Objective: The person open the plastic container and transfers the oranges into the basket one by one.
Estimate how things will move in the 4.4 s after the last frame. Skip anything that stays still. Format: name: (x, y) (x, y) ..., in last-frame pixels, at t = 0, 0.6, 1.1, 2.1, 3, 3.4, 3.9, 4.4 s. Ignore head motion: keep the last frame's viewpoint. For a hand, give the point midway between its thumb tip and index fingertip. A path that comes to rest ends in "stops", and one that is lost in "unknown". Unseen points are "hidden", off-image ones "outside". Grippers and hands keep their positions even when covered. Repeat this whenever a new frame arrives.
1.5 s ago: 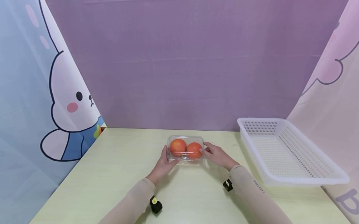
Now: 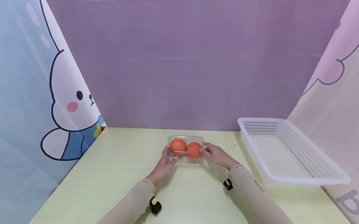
left hand: (170, 151) (170, 152) (169, 151) (168, 150) (168, 142) stops

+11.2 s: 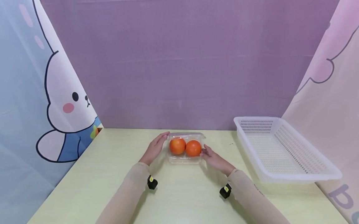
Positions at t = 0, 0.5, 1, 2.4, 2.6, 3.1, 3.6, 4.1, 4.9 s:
left hand: (167, 134) (166, 132) (165, 130) (165, 126) stops

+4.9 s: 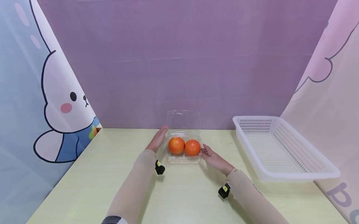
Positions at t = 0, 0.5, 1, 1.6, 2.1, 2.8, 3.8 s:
clear plastic clamshell container: (184, 142) (184, 142) (184, 142) (184, 142) (184, 143) (184, 144) (185, 149)
left hand: (166, 126) (165, 127) (163, 133) (166, 139) (166, 141) (166, 142) (167, 144)

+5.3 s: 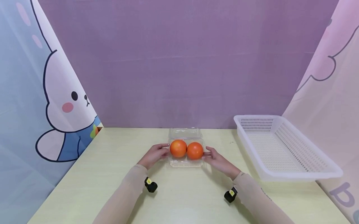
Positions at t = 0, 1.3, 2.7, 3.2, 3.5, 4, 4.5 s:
right hand: (204, 152) (204, 146) (195, 145) (193, 146) (192, 147) stops

